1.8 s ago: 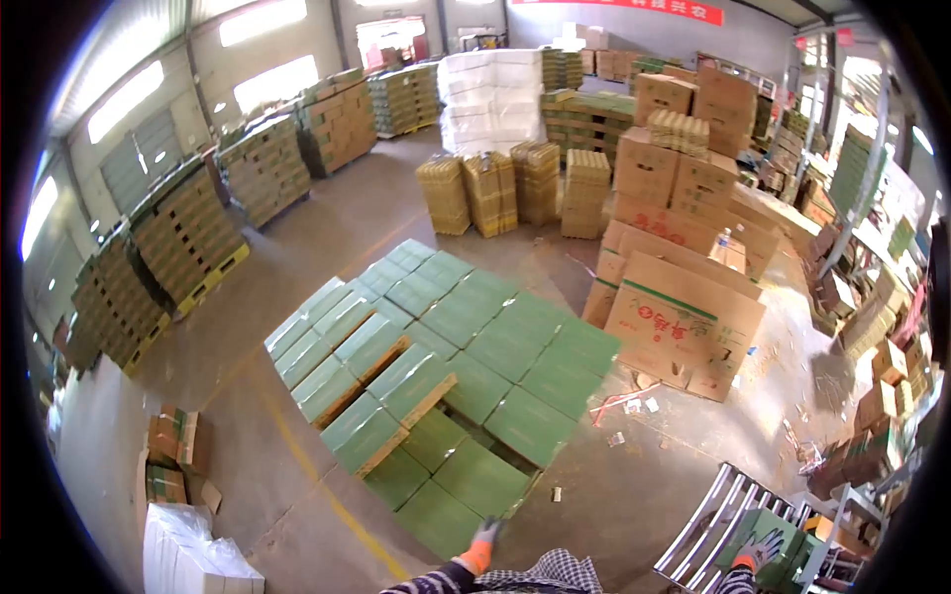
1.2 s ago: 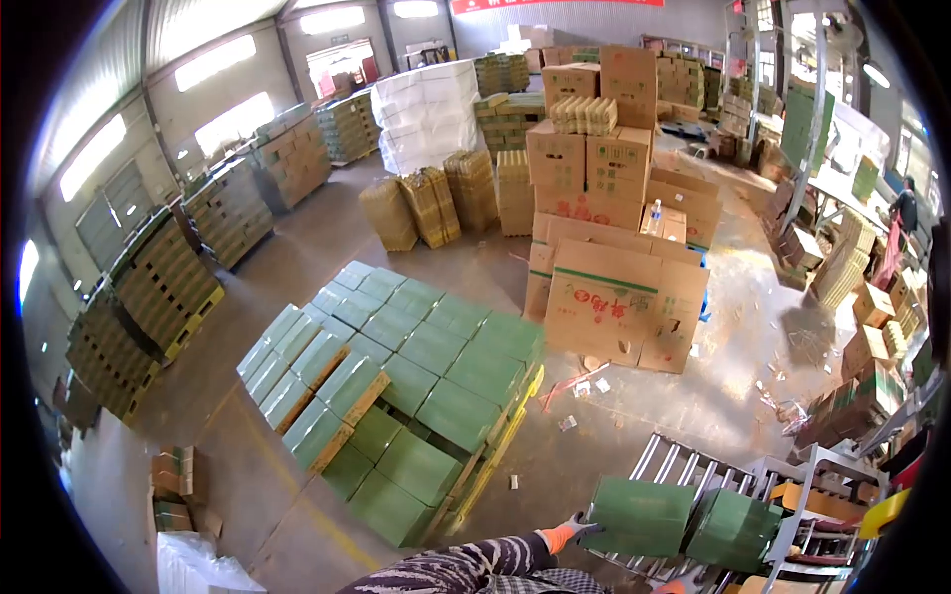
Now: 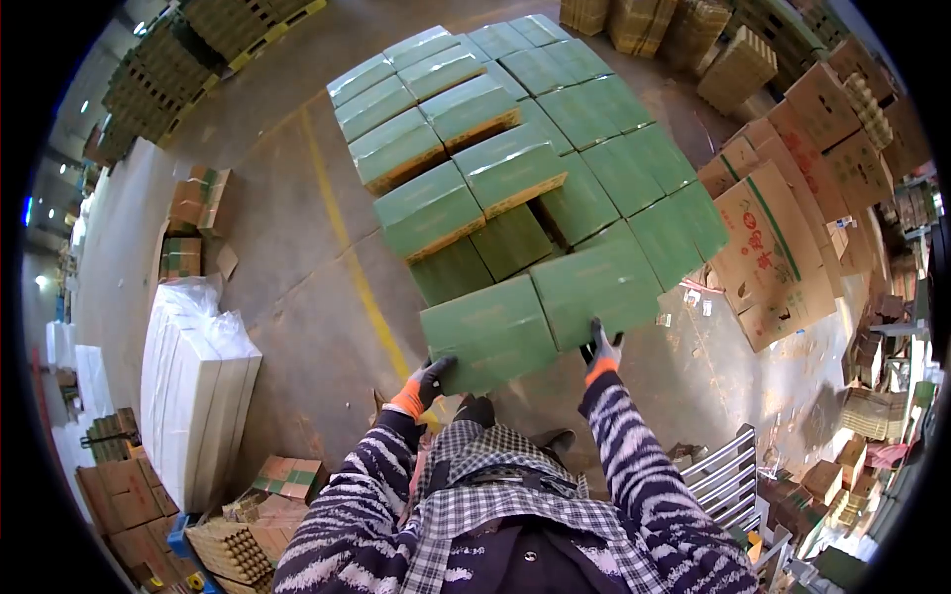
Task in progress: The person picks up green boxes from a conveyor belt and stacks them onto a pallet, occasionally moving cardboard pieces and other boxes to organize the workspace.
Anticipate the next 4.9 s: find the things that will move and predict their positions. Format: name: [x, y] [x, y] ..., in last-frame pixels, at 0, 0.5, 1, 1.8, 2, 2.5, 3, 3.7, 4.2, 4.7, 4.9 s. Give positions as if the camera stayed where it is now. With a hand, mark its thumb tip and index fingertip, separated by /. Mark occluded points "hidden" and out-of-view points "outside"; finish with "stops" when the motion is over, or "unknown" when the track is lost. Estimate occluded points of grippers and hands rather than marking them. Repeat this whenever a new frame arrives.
green box: [487, 333] [467, 289] stops
green box: [594, 291] [549, 233] stops
green box: hidden [727, 525] [727, 525] [690, 506] [689, 498] [616, 451] [495, 376] [493, 352] [477, 350] stops
green box: hidden hidden hidden [730, 558] [720, 541] [711, 483] [599, 334] [580, 306] stops
left hand: [446, 366]/[452, 358] [437, 316]/[430, 311] [451, 372]/[448, 372] [679, 501]/[678, 477] [675, 498]/[672, 469] [579, 458]/[571, 436] [455, 399]/[452, 387] [451, 398]/[462, 372] [455, 389]/[457, 381] [671, 316]/[660, 319] [705, 317]/[694, 318]
right hand: [597, 326]/[619, 325] [556, 285]/[573, 279] [651, 442]/[667, 433] [690, 549]/[691, 552] [692, 551]/[691, 542] [692, 509]/[687, 496] [599, 377]/[618, 370] [568, 377]/[582, 367] [690, 494]/[705, 497] [712, 512]/[728, 529] [711, 510]/[725, 528]

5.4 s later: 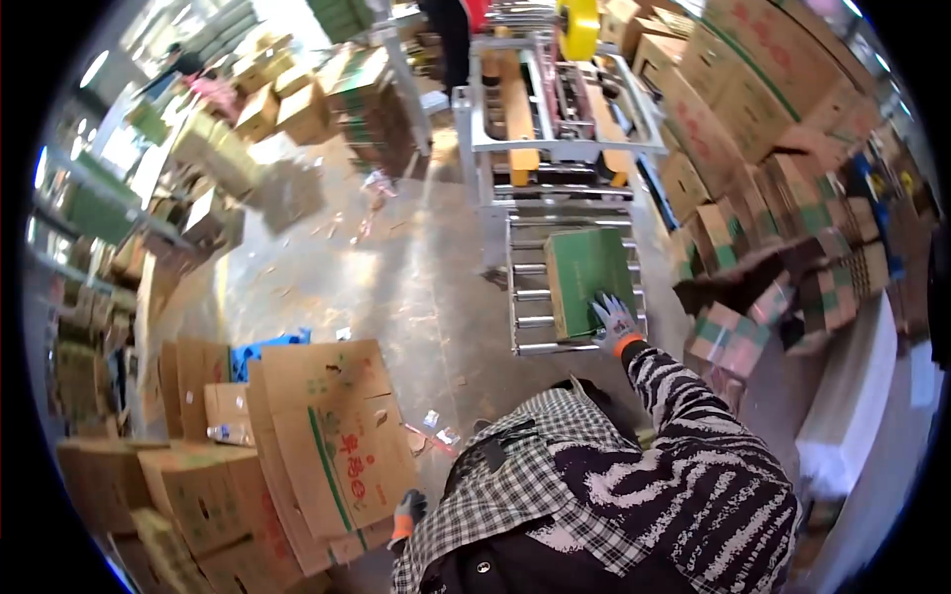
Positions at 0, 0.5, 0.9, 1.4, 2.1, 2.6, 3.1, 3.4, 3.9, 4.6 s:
green box: [590, 281] [593, 320] [591, 319] [594, 323] [521, 497] [392, 574] outside outside outside outside
green box: hidden hidden hidden [574, 161] [579, 204] [585, 236] [587, 550] outside outside outside
left hand: [414, 492]/[420, 492] [406, 384]/[410, 383] [476, 346]/[476, 342] [484, 278]/[489, 277] [562, 210]/[571, 217] [582, 240]/[585, 250] [556, 542]/[559, 537] outside outside outside
right hand: [596, 336]/[597, 301] [598, 362]/[600, 359] [583, 367]/[604, 361] [602, 358]/[613, 361] [500, 510]/[507, 551] [378, 574]/outside outside outside outside outside

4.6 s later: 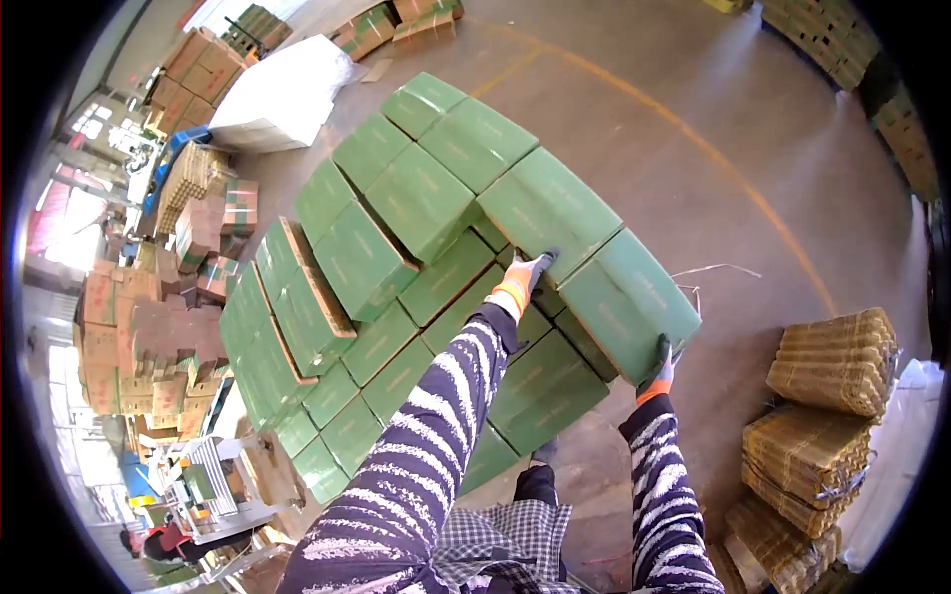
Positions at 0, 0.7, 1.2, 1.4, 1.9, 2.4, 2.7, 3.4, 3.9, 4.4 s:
green box: [199, 484] [199, 484] [199, 484] [195, 482] [212, 485] [234, 494] [307, 505] [557, 384] [580, 352] [544, 378]
green box: hidden hidden [180, 495] [180, 495] [190, 489] [201, 489] [239, 461] [472, 283] [477, 271] [477, 271]
left hand: [556, 251]/[530, 251] [404, 468]/[403, 450] [214, 480]/[203, 479] [212, 485]/[201, 483] [205, 495]/[210, 494] [219, 503]/[224, 496] [256, 488]/[262, 474] [459, 338]/[452, 316] [418, 476]/[417, 453] [219, 490]/[206, 488]
right hand: [668, 340]/[674, 333] [688, 339]/[688, 323] [316, 462]/[315, 452] [242, 465]/[239, 444] [216, 485]/[219, 472] [243, 505]/[246, 486] [337, 528]/[364, 512] [594, 423]/[610, 405] [621, 391]/[619, 377] [342, 485]/[350, 474]

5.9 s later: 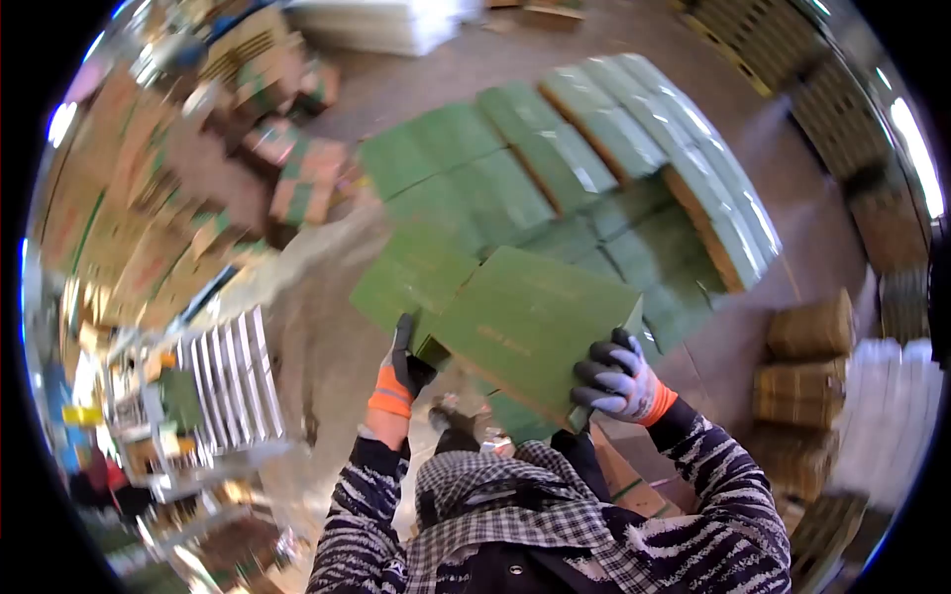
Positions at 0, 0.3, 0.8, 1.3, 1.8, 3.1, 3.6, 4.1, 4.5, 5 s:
green box: [538, 330] [722, 324] [710, 273] stops
green box: [413, 290] [660, 272] [669, 210] [670, 202] stops
green box: [180, 398] [180, 398] [180, 398] [180, 398] [180, 398] [395, 365] [574, 372] [674, 343] [664, 308] [662, 307]
green box: hidden hidden hidden hidden [175, 398] [206, 382] [301, 347] [619, 260] [621, 234] [611, 236]
left hand: [408, 322]/[431, 323] [632, 281]/[639, 295] [661, 229]/[652, 236] [669, 231]/[649, 232] [405, 353]/[381, 347] [231, 400]/[232, 397] [311, 379]/[312, 369] [596, 302]/[566, 285] [607, 270]/[576, 260] [533, 380]/[519, 376]
right hand: [596, 396]/[579, 392] [745, 373]/[741, 364] [719, 333]/[716, 314] [729, 305]/[713, 295] [645, 330]/[661, 318] [458, 364]/[470, 334] [615, 392]/[632, 369] [693, 373]/[699, 363] [686, 338]/[676, 334] [691, 337]/[677, 328]

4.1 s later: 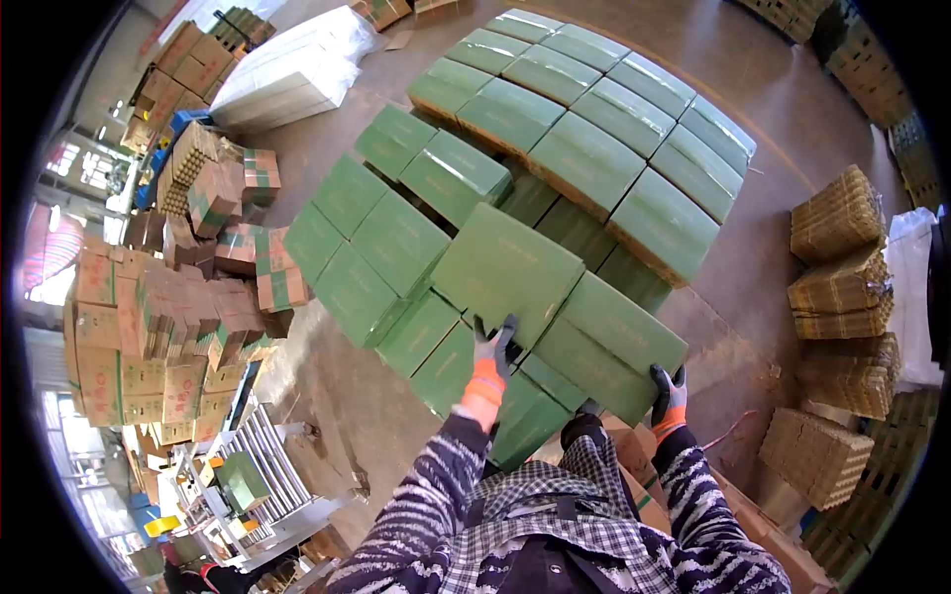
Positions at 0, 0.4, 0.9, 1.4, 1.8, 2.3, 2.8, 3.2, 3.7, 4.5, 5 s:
green box: [611, 346] [615, 290] stops
green box: [507, 275] [531, 227] [524, 231] stops
green box: [242, 481] [242, 481] [242, 481] [242, 481] [242, 481] [242, 481] [242, 481] [242, 481] [242, 481] [280, 476] [273, 482]
left hand: [508, 324]/[482, 311] [533, 271]/[504, 269] [493, 408]/[486, 403] [389, 506]/[388, 495] [366, 548]/[370, 548] outside/[179, 592] unknown
right hand: [656, 369]/[669, 349] [656, 314]/[648, 309] [670, 305]/[651, 300] [598, 424]/[602, 419] [542, 463]/[547, 449] [523, 466]/[525, 441] [552, 441]/[552, 422] [485, 474]/[493, 454] [353, 469]/[358, 448] [303, 471]/[315, 445] [276, 487]/[284, 454]

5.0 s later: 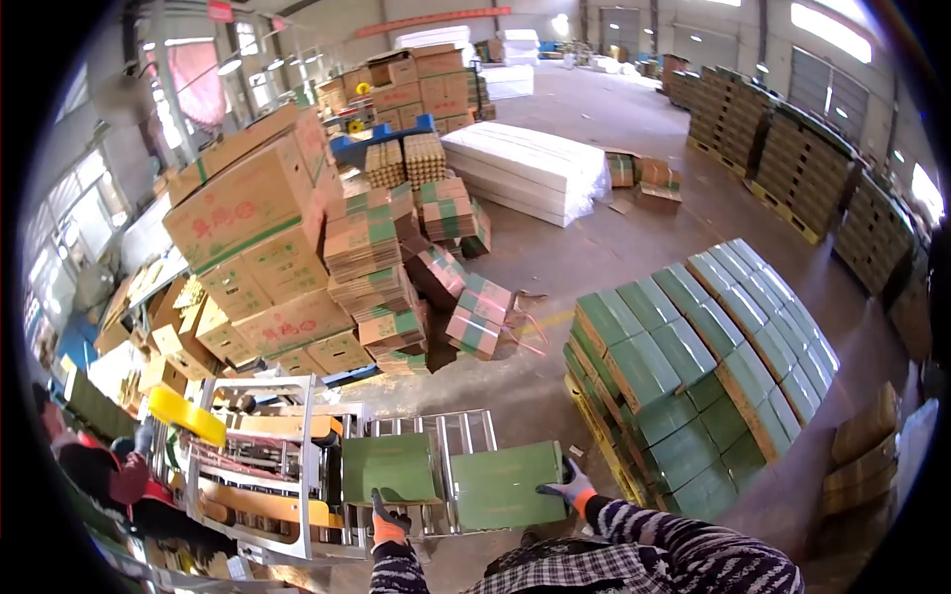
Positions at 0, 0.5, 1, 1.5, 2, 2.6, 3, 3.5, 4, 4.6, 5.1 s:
green box: [508, 486] [643, 470] [746, 472] [766, 454] [743, 456] stops
green box: [389, 468] [483, 456] [681, 420] [720, 407] [712, 403] stops
green box: hidden hidden hidden hidden [387, 473] [387, 473] [386, 472] [390, 470] [495, 479] [575, 464] [629, 468]
green box: hidden hidden hidden hidden hidden hidden hidden hidden [342, 470] [370, 467] [515, 437]
left hand: [388, 502]/[388, 496] [469, 488]/[473, 478] [657, 434]/[653, 431] [706, 413]/[700, 414] [678, 465]/[677, 466] [562, 532]/[549, 526] [413, 476]/[379, 467] [422, 482]/[384, 472] [499, 512]/[468, 490] [374, 487]/[391, 483] [498, 462]/[505, 456]
right hand: [542, 487]/[560, 459] [676, 488]/[691, 463] [756, 498]/[761, 488] [770, 481]/[768, 479] [764, 483]/[749, 484] [727, 495]/[728, 493] [657, 485]/[658, 485] [573, 485]/[574, 479] [529, 488]/[531, 476] [612, 478]/[629, 449] [660, 490]/[674, 468]

